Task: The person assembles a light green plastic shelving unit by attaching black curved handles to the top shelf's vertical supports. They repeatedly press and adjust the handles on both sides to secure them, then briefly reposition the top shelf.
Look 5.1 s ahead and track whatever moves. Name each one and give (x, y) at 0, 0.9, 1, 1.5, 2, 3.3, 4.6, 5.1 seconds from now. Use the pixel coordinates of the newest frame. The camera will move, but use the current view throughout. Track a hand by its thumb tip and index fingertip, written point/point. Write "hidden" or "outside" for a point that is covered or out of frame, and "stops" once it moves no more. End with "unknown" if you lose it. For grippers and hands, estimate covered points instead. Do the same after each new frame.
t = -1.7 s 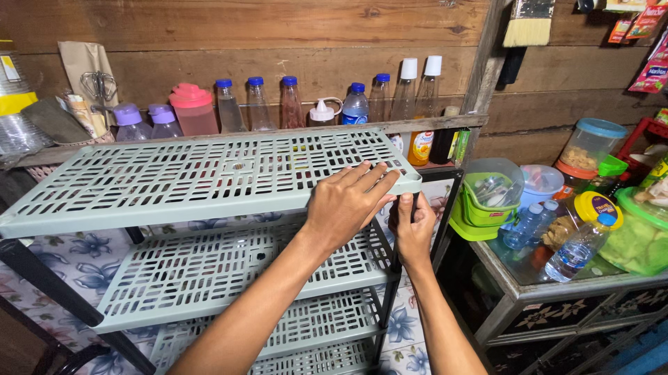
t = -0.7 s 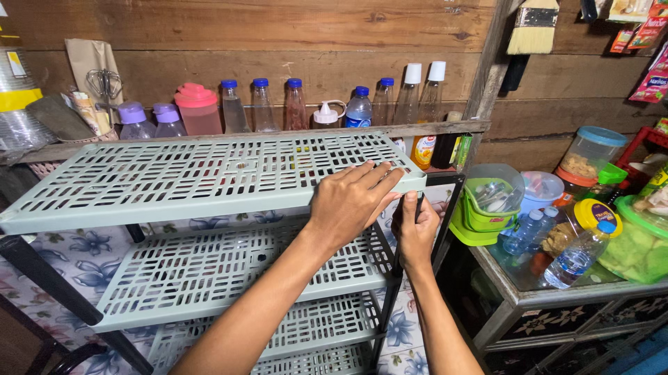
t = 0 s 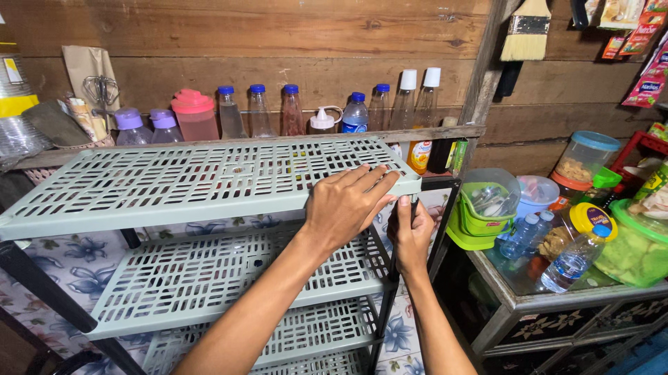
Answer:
light green slotted shelf panel: (234, 175) (234, 174) (233, 175) (233, 172) (232, 173) (234, 175) (220, 188) (191, 189)
black plastic support tube: (402, 231) (405, 233) (404, 233) (403, 234) (403, 235) (401, 235) (382, 257) (382, 257)
left hand: (392, 199)/(392, 174) (393, 193)/(393, 169) (392, 194)/(393, 171) (392, 194)/(392, 171) (392, 195)/(392, 171) (389, 206)/(390, 177) (55, 248)/(41, 212) (31, 256)/(20, 216)
right hand: (406, 199)/(397, 213) (403, 202)/(398, 215) (397, 204)/(394, 216) (393, 204)/(394, 217) (393, 205)/(395, 220) (390, 205)/(392, 213) (291, 218)/(297, 195) (185, 235)/(169, 203)

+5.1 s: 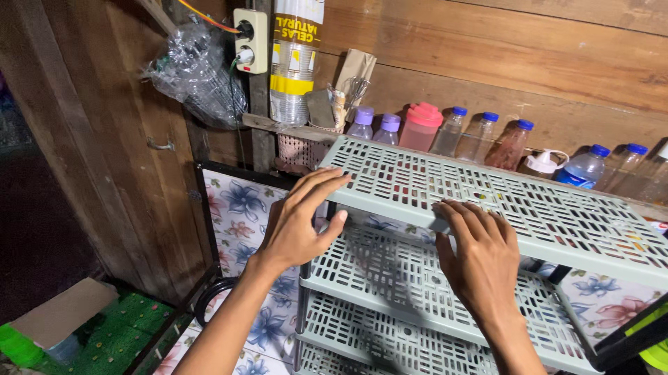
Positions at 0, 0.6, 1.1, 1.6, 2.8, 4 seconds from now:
light green slotted shelf panel: (482, 202) (478, 196) (474, 191) stops
left hand: (336, 211)/(343, 180) (334, 149)/(342, 132) (348, 183)/(359, 179) (347, 202)/(357, 200) stops

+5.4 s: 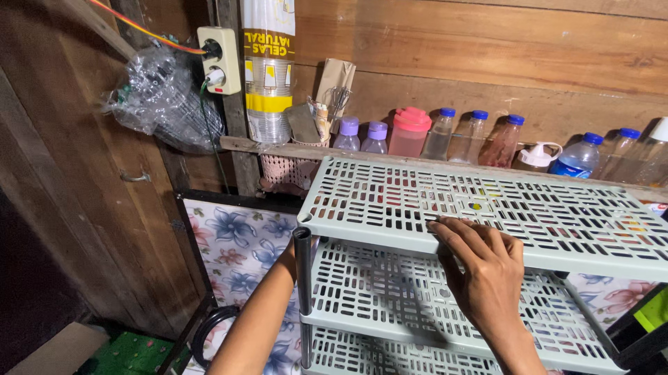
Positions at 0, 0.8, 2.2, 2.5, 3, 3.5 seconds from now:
light green slotted shelf panel: (475, 211) (475, 215) (462, 211) (460, 210) (454, 212) (453, 207)
left hand: (336, 231)/(349, 221) (365, 175)/(351, 153) (362, 182)/(346, 157) (360, 181)/(343, 156) (524, 216)/(487, 184) (584, 287)/(655, 233)
right hand: (440, 250)/(435, 225) (443, 258)/(436, 230) (545, 188)/(537, 176) (616, 208)/(603, 192) (606, 204)/(593, 189) (641, 198)/(605, 192)

